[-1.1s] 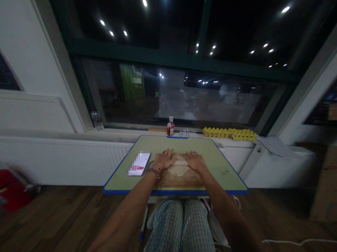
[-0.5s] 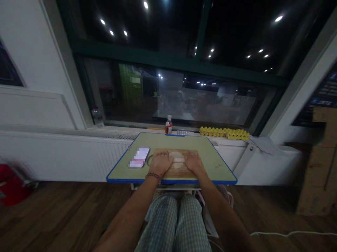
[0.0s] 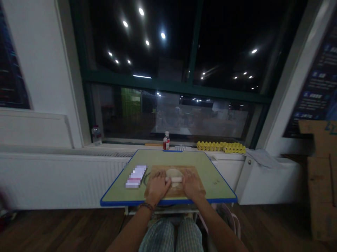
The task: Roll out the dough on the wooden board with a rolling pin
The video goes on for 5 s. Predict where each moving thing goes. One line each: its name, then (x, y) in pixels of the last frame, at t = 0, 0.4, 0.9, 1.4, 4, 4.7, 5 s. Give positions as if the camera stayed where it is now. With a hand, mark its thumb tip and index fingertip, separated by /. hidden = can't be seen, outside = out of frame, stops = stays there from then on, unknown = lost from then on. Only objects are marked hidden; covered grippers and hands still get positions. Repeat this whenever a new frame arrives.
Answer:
wooden rolling pin: (176, 180) (176, 176) (175, 174) (173, 172) (173, 175) (174, 178) (175, 180)
left hand: (169, 177)/(166, 173) (170, 172)/(168, 168) (169, 168)/(166, 164) (169, 163)/(165, 156) (168, 168)/(165, 167) (167, 176)/(165, 171) (167, 176)/(166, 172)

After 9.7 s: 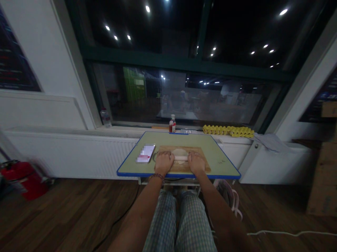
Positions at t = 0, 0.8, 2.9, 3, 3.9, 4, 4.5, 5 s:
wooden rolling pin: (181, 158) (180, 155) (180, 152) stops
left hand: (172, 155)/(171, 155) (172, 151)/(171, 151) (173, 143)/(171, 144) (173, 142)/(170, 144) (172, 140)/(170, 141) stops

